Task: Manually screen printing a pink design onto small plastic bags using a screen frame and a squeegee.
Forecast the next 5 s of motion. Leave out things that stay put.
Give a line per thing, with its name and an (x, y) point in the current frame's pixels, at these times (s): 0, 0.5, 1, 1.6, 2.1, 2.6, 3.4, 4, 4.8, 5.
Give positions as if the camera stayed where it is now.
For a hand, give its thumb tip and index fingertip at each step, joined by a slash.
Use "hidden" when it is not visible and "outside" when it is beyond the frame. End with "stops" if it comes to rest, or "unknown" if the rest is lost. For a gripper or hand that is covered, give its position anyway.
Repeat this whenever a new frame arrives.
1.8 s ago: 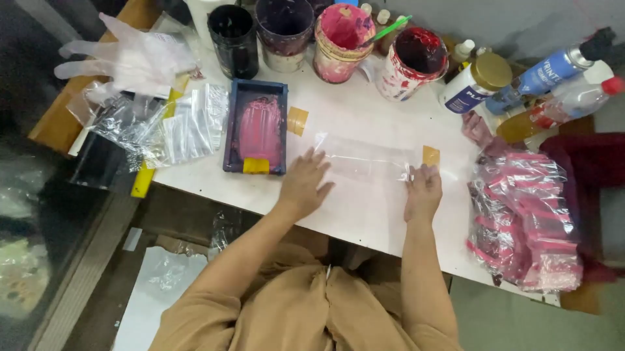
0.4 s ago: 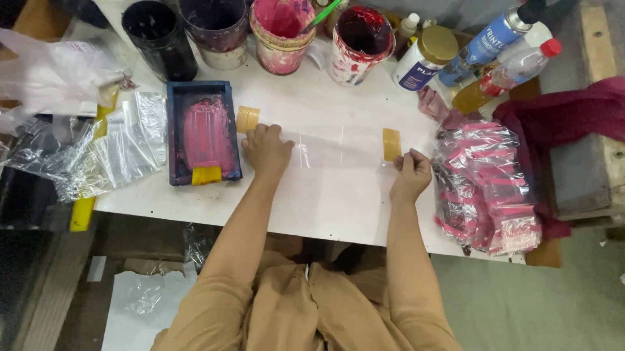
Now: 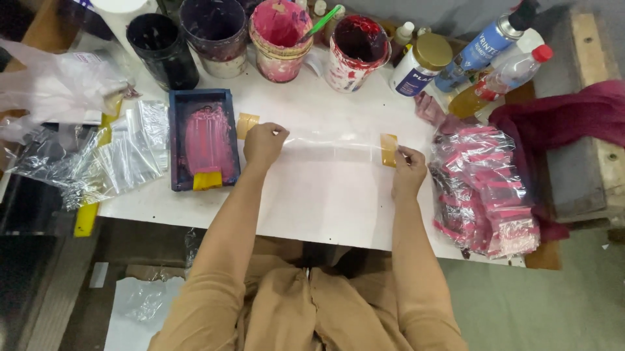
strip of clear plastic bags: (337, 147) (330, 144) (324, 127) (338, 161) (327, 152) (326, 147) stops
left hand: (285, 134)/(284, 133) (265, 132)/(272, 130) (263, 122)/(264, 116) (305, 167)/(295, 144) (270, 139)/(272, 133) (263, 116)/(265, 112) (307, 167)/(287, 144) (303, 161)/(281, 140) (303, 160)/(279, 135) (321, 166)/(305, 140)
right hand: (396, 152)/(401, 147) (399, 144)/(399, 136) (386, 138)/(406, 121) (383, 150)/(396, 134) (383, 151)/(389, 143) (378, 155)/(384, 148) (380, 155)/(387, 147) (382, 152)/(387, 144) (388, 152)/(399, 140) (361, 147)/(371, 134)

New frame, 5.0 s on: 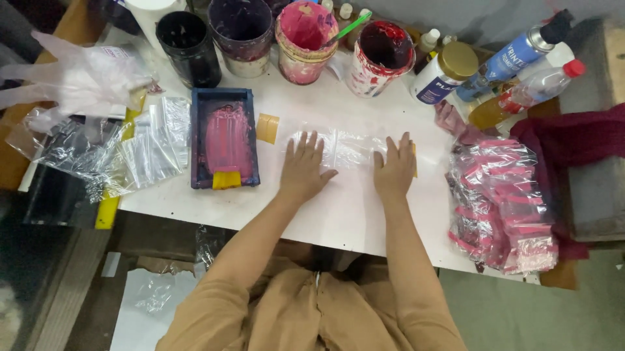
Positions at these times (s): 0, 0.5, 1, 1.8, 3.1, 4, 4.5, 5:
left hand: (338, 169)/(321, 142) (367, 173)/(350, 146) (323, 146)/(310, 120) (341, 176)/(327, 151) (310, 140)/(306, 124) (389, 161)/(384, 142) (389, 165)/(389, 144) (385, 164)/(374, 140)
right hand: (377, 152)/(389, 139) (365, 158)/(381, 147) (370, 162)/(388, 149) (378, 157)/(388, 143) (394, 152)/(405, 138) (425, 156)/(424, 145) (380, 161)/(389, 140) (378, 161)/(386, 141)

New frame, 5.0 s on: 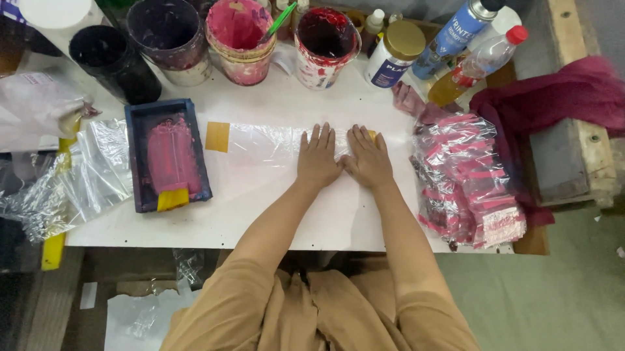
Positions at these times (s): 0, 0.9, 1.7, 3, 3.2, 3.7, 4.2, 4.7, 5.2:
left hand: (345, 156)/(333, 133) (251, 129)/(231, 112) (275, 166)/(240, 141) (286, 195)/(268, 165) (264, 179)/(259, 160) (261, 123)/(236, 100) (257, 125)/(238, 100) (261, 146)/(240, 102) (258, 140)/(240, 101)
right hand: (340, 154)/(348, 131) (341, 153)/(349, 132) (341, 154)/(351, 132) (238, 156)/(231, 130) (246, 138)/(248, 112) (262, 207)/(245, 167) (276, 196)/(264, 159) (265, 179)/(263, 142) (254, 175)/(250, 140)

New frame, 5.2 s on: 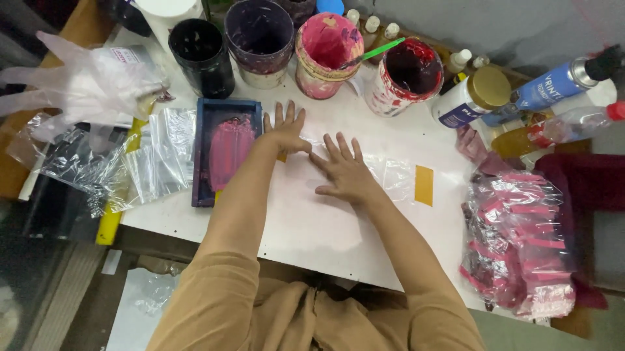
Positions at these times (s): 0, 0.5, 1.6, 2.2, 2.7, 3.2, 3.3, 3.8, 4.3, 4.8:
left hand: (314, 153)/(303, 109) (322, 124)/(301, 110) (324, 123)/(303, 108) (322, 153)/(320, 135) (325, 152)/(321, 133) (341, 168)/(334, 145) (359, 197)/(359, 170) (378, 191)/(382, 160) (368, 222)/(386, 192) (369, 216)/(385, 184)
right hand: (309, 191)/(309, 153) (300, 194)/(301, 153) (349, 183)/(378, 167) (360, 175)/(386, 156) (325, 187)/(349, 159) (368, 203)/(389, 173) (391, 198)/(413, 176) (401, 192)/(413, 177) (404, 193)/(415, 177) (427, 198)/(429, 177)

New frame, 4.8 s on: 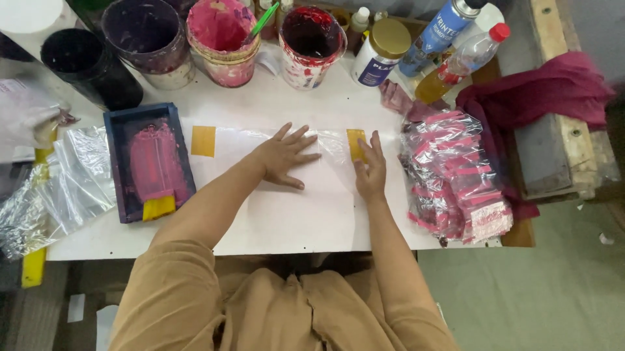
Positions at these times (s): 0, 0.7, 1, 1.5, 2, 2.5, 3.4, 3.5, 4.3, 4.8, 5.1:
left hand: (308, 190)/(320, 156) (328, 168)/(339, 139) (333, 163)/(343, 133) (331, 198)/(349, 166) (339, 146)/(329, 111) (313, 177)/(294, 146) (307, 164)/(284, 136) (303, 169)/(280, 141) (298, 194)/(279, 165) (297, 195)/(278, 164) (283, 174)/(274, 154)
right hand: (358, 158)/(359, 138) (388, 159)/(378, 138) (390, 160)/(377, 138) (388, 159)/(376, 137) (388, 159)/(377, 138) (385, 157)/(377, 141) (384, 155)/(377, 142) (381, 155)/(376, 141) (270, 160)/(263, 127) (268, 158)/(257, 124) (277, 138)/(281, 112)

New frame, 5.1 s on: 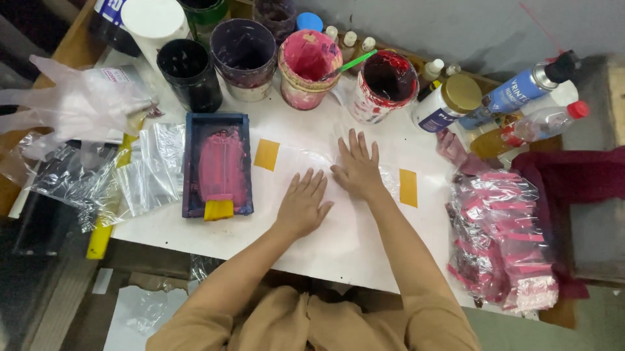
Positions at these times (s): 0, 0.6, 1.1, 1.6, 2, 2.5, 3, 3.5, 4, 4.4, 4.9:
left hand: (334, 201)/(327, 180) (326, 175)/(325, 156) (319, 176)/(304, 149) (316, 175)/(306, 149) (320, 176)/(305, 149) (319, 176)/(305, 149) (318, 176)/(305, 148) (356, 196)/(347, 162) (354, 197)/(348, 161) (365, 202)/(359, 169) (364, 184)/(361, 153)
right hand: (331, 165)/(339, 140) (331, 177)/(332, 160) (330, 179)/(333, 162) (302, 173)/(320, 154) (319, 174)/(342, 158) (353, 181)/(375, 163) (374, 193)/(400, 171) (377, 191)/(404, 168) (328, 212)/(347, 179) (335, 232)/(353, 197) (337, 228)/(350, 198)

